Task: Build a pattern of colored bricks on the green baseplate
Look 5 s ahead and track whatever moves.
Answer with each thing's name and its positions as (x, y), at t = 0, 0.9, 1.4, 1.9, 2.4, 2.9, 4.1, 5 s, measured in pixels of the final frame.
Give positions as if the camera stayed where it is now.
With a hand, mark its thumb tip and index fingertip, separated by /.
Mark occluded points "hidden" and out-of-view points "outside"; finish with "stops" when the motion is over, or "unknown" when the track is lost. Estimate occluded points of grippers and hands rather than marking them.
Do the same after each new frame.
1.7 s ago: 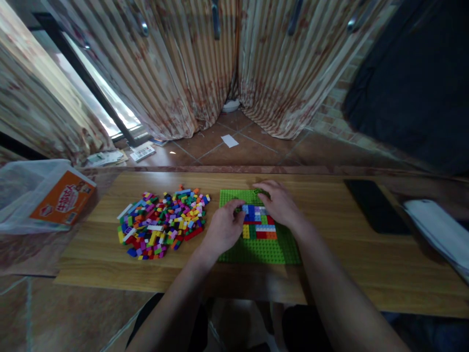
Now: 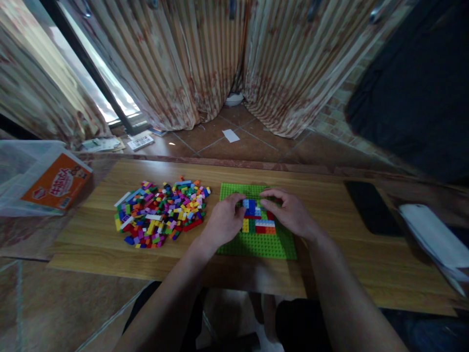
long red brick: (193, 225) (193, 225) (193, 225) (193, 225) (193, 225) (193, 225) (191, 231) (261, 205)
left hand: (243, 208)/(248, 199) (252, 214)/(259, 200) (254, 215)/(258, 203) (250, 213)/(253, 197) (250, 215)/(251, 206) (241, 209)/(246, 198) (177, 178)/(178, 173) (236, 204)/(242, 196)
right hand: (262, 202)/(259, 198) (260, 206)/(257, 203) (260, 206)/(256, 204) (268, 198)/(263, 194) (257, 203)/(254, 203) (252, 198)/(250, 194) (197, 233)/(194, 235) (267, 202)/(263, 207)

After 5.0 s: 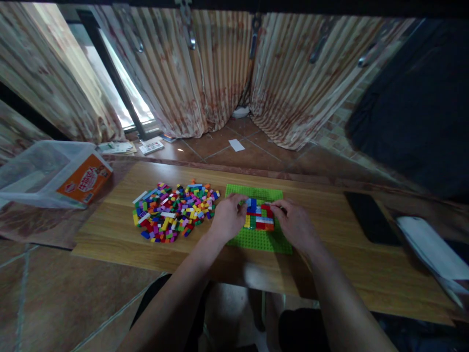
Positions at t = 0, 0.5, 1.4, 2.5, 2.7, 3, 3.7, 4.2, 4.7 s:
left hand: (244, 206)/(250, 200) (248, 205)/(252, 198) (255, 204)/(254, 200) (249, 197)/(249, 190) (233, 184)/(237, 179) (175, 174)/(176, 169) (134, 184)/(131, 180) (114, 190)/(109, 185) (95, 192)/(89, 190)
right hand: (273, 206)/(269, 210) (268, 203)/(266, 208) (267, 201)/(269, 204) (272, 199)/(273, 204) (252, 201)/(253, 204) (205, 226)/(201, 227) (201, 224)/(197, 227) (203, 217)/(199, 216) (166, 222)/(162, 220)

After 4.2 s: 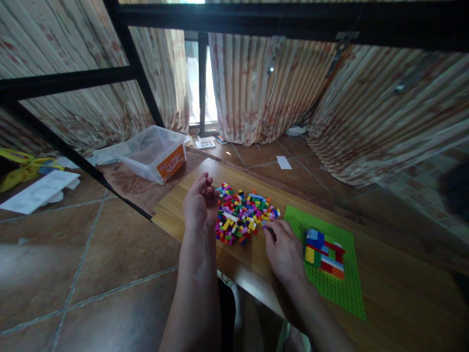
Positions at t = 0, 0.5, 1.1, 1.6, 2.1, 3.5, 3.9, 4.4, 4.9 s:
small pink brick: hidden hidden hidden hidden hidden (273, 213) (263, 212) (271, 216) (262, 212)
left hand: (208, 180)/(206, 175) (195, 177)/(192, 174) (186, 179)/(182, 174) (185, 178)/(182, 173) (188, 177)/(187, 173) (264, 219)/(276, 214) (263, 219)/(267, 224) (272, 221)/(275, 226) (260, 216)/(269, 217)
right hand: (267, 229)/(260, 226) (231, 221)/(226, 218) (265, 220)/(258, 219) (252, 233)/(248, 228) (256, 220)/(253, 222) (275, 216)/(272, 211) (271, 224)/(262, 220) (277, 215)/(270, 213) (268, 221)/(261, 218)

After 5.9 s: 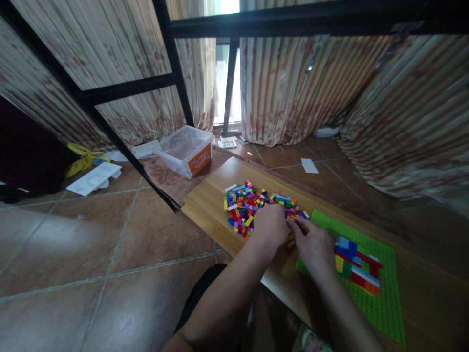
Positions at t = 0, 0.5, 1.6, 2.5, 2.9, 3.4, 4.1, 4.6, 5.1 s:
small lavender brick: hidden hidden hidden (328, 223) (402, 242) (387, 251) (387, 255) (380, 255) (379, 253)
left hand: (285, 219)/(284, 220) (229, 201)/(234, 198) (230, 206)/(234, 201) (329, 223)/(312, 230) (357, 240)/(342, 246) (341, 241)/(337, 240) (344, 245)/(340, 246) stops
right hand: (291, 220)/(289, 220) (294, 221)/(290, 219) (293, 223)/(284, 220) (317, 227)/(311, 218) (386, 243)/(376, 236) (378, 252)/(369, 247) (383, 252)/(369, 250) (375, 250)/(366, 249) (376, 250)/(365, 248)

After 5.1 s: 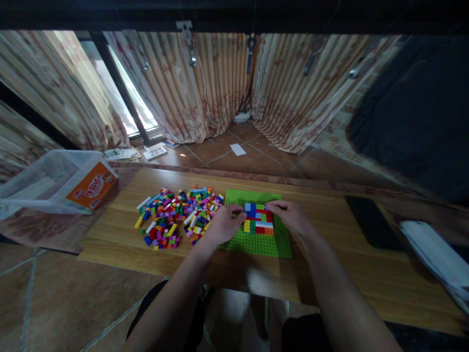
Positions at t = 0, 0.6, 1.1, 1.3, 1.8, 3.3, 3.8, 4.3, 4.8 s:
left hand: (245, 214)/(248, 216) (245, 215)/(248, 216) (223, 202)/(228, 205) (204, 202)/(211, 202) (209, 209)/(214, 209) (246, 203)/(245, 213) (245, 203)/(243, 213) (244, 202)/(241, 213) (235, 199)/(234, 208)

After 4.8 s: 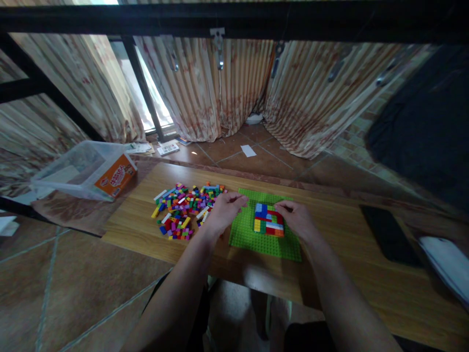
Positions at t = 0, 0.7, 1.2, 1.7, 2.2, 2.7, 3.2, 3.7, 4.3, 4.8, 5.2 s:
left hand: (249, 197)/(247, 206) (198, 182)/(200, 186) (197, 183)/(198, 187) (203, 184)/(203, 189) (204, 185)/(204, 190) (203, 186)/(204, 190) (203, 185)/(203, 191) (203, 185)/(204, 191) (199, 184)/(200, 189) (203, 215)/(206, 213) (199, 219)/(203, 217)
right hand: (276, 206)/(272, 209) (227, 225)/(220, 222) (217, 223)/(213, 225) (220, 226)/(215, 225) (221, 228)/(218, 230) (223, 230)/(222, 227) (237, 222)/(233, 223) (229, 227)/(223, 228) (230, 226)/(225, 227) (236, 217)/(227, 207) (230, 221)/(220, 212)

